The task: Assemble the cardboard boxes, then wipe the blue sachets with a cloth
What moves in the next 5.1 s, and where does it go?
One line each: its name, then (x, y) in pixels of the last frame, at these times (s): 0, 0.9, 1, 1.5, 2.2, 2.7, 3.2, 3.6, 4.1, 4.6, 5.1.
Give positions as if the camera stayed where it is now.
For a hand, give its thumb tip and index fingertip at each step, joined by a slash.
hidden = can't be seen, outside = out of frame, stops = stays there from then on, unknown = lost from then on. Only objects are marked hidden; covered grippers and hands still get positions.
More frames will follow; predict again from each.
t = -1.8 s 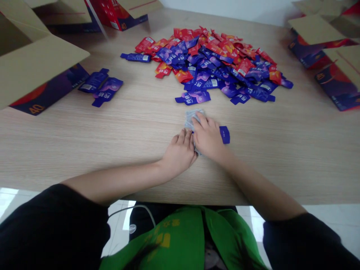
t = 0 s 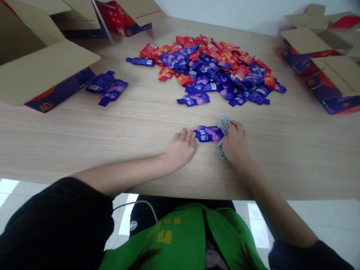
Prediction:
light grey cloth: (224, 133) (226, 137) (225, 137) (208, 136) (210, 132) (226, 140) (202, 133) (218, 137) (225, 135) (215, 135) (228, 134)
right hand: (227, 135)/(223, 121) (227, 142)/(222, 129) (229, 140)/(223, 128) (211, 141)/(203, 129) (213, 137)/(205, 123) (228, 145)/(220, 132) (209, 141)/(197, 129) (221, 144)/(212, 132) (225, 136)/(215, 123) (216, 140)/(210, 127) (228, 135)/(218, 122)

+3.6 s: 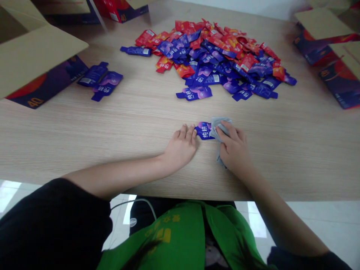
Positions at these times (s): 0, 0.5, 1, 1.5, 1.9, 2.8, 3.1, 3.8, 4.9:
light grey cloth: (220, 134) (228, 133) (217, 132) (231, 132) (209, 131) (203, 125) (212, 129) (204, 130) (206, 133)
right hand: (224, 142)/(214, 129) (228, 134)/(217, 120) (218, 138)/(212, 124) (231, 133)/(221, 118) (211, 140)/(201, 128) (211, 133)/(200, 119) (215, 137)/(208, 123) (212, 138)/(201, 125) (214, 142)/(201, 133)

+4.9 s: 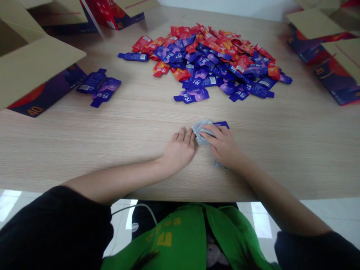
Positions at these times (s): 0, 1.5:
light grey cloth: (205, 134) (231, 133)
right hand: (214, 143)/(200, 135) (229, 139)/(224, 125)

